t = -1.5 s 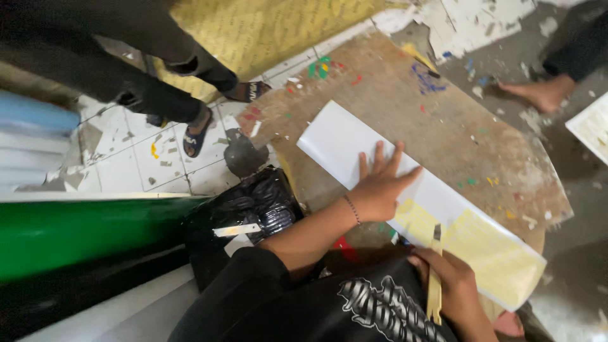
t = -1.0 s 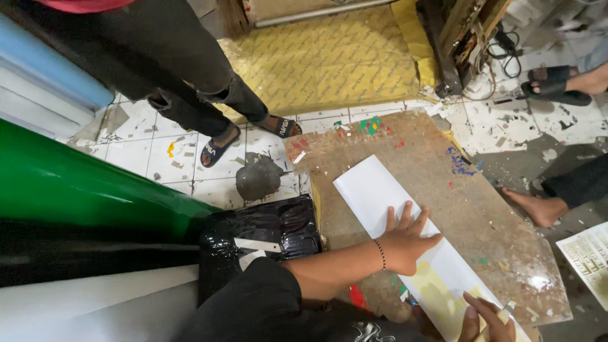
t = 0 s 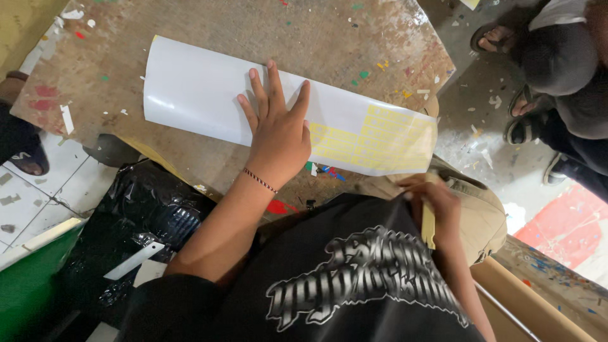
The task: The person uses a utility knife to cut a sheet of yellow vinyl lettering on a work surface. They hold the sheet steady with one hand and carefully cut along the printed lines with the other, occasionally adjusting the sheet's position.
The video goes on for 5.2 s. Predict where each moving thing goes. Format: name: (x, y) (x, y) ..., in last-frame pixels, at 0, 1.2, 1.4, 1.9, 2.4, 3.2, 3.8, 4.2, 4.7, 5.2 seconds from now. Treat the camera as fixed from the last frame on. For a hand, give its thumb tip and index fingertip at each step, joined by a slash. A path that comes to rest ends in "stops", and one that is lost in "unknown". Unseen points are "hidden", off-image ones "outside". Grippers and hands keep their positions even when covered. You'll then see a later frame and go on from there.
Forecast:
yellow utility knife: (428, 223) (385, 159) (384, 160) (372, 159) (347, 160) (352, 170) (364, 170) (358, 174) (365, 177) (354, 177)
white sheet with yellow vinyl lettering: (290, 112) (292, 100) (295, 104) (298, 104) (299, 102) (306, 101) (305, 101) (303, 100) stops
left hand: (303, 126)/(306, 86) (325, 125)/(325, 68) (312, 121)/(325, 60) (316, 121)/(322, 56) (312, 121)/(323, 56) (326, 122)/(327, 55) (326, 123)/(325, 57) (326, 123)/(320, 60) (334, 141)/(329, 56) (322, 121)/(323, 64)
right hand: (413, 193)/(412, 190) (373, 150)/(373, 132) (369, 153)/(371, 133) (358, 154)/(358, 143) (337, 163)/(336, 143) (338, 170)/(340, 153) (347, 169)/(350, 154) (348, 176)/(344, 162) (350, 180)/(350, 170) (346, 179)/(343, 171)

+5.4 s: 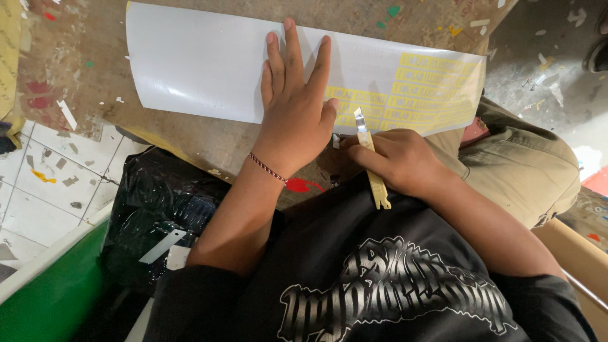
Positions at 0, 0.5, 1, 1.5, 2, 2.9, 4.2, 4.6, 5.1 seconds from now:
yellow utility knife: (371, 159) (369, 158) (475, 135) (579, 89) (572, 92) (585, 95) (444, 135) (432, 137) (429, 136)
white sheet with yellow vinyl lettering: (304, 73) (303, 75) (302, 78) (306, 79) (303, 80) stops
left hand: (338, 94)/(332, 15) (331, 89)/(337, 8) (332, 95)/(334, 21) (335, 107)/(333, 45) (338, 108)/(332, 46) (337, 109)/(328, 47) (361, 138)/(382, 91) (361, 139)/(377, 96) (365, 142)/(379, 100)
right hand: (364, 162)/(356, 152) (363, 162)/(355, 152) (454, 97)/(468, 105) (576, 58)/(593, 69) (567, 62)/(583, 74) (597, 55)/(595, 69) (409, 115)/(425, 102) (397, 113)/(414, 110) (394, 112)/(408, 108)

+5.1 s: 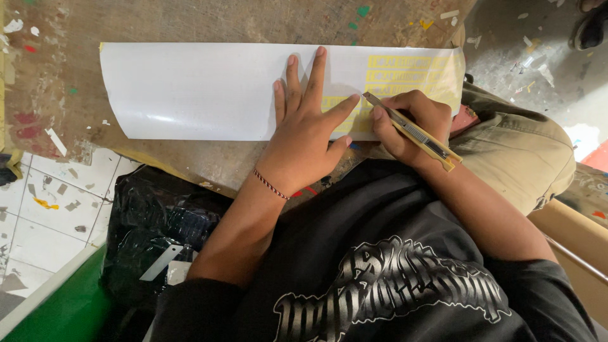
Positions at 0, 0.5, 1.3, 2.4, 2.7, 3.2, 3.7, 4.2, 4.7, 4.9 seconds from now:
left hand: (349, 143)/(358, 100) (348, 143)/(358, 101) (348, 142)/(358, 102) (349, 141)/(358, 102) (348, 141)/(359, 102) (348, 139)/(357, 103) (349, 140)/(358, 104) (364, 126)/(370, 76) (362, 131)/(368, 85) (354, 136)/(362, 92)

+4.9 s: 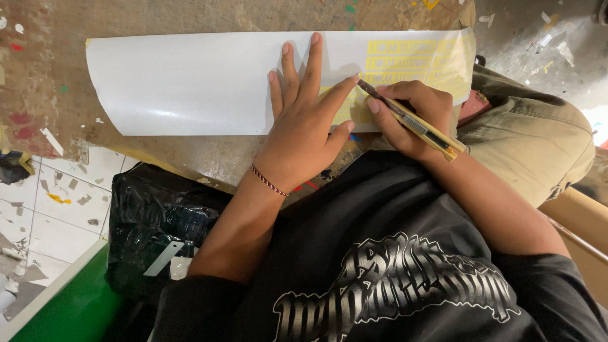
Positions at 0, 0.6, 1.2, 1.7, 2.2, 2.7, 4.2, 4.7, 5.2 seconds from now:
yellow utility knife: (411, 119) (437, 104) (426, 97) (434, 103) (417, 118) (407, 120) stops
white sheet with yellow vinyl lettering: (282, 83) (287, 82) (310, 83) (301, 85) (292, 82) stops
left hand: (353, 126)/(360, 78) (352, 112)/(355, 79) (342, 94)/(337, 92) (353, 91)/(340, 92) stops
right hand: (373, 102)/(386, 91) (399, 88)/(410, 80) (392, 87)/(397, 77) (398, 91)/(403, 82) (381, 104)/(390, 90) (372, 105)/(384, 91) stops

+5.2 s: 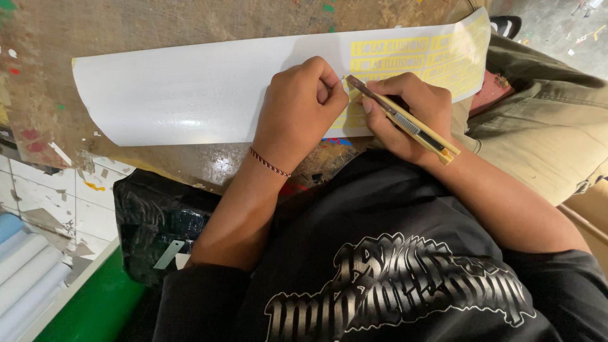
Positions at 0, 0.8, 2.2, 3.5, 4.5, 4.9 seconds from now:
white sheet with yellow vinyl lettering: (283, 87) (288, 86) (292, 86) stops

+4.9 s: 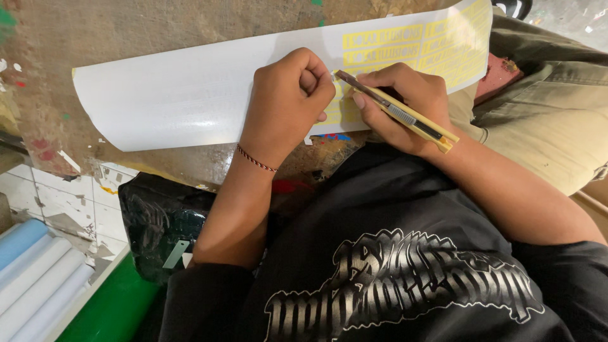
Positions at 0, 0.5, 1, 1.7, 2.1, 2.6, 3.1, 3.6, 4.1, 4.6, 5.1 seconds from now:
yellow utility knife: (397, 109) (397, 110) (398, 109) (398, 111) (396, 110) (397, 110) (398, 109) (398, 109) (394, 122) (399, 112) (405, 108)
left hand: (332, 78)/(324, 84) (334, 81)/(327, 85) (331, 81)/(323, 87) (328, 80)/(320, 86) (327, 82)/(319, 88) stops
right hand: (358, 98)/(369, 80) (359, 96)/(371, 81) (360, 96)/(373, 80) (357, 100)/(368, 84) (357, 99)/(368, 82) (357, 98)/(368, 80) (357, 99)/(369, 79) (356, 100)/(367, 82) (359, 110)/(355, 99) (358, 101)/(367, 83) (358, 97)/(369, 79)

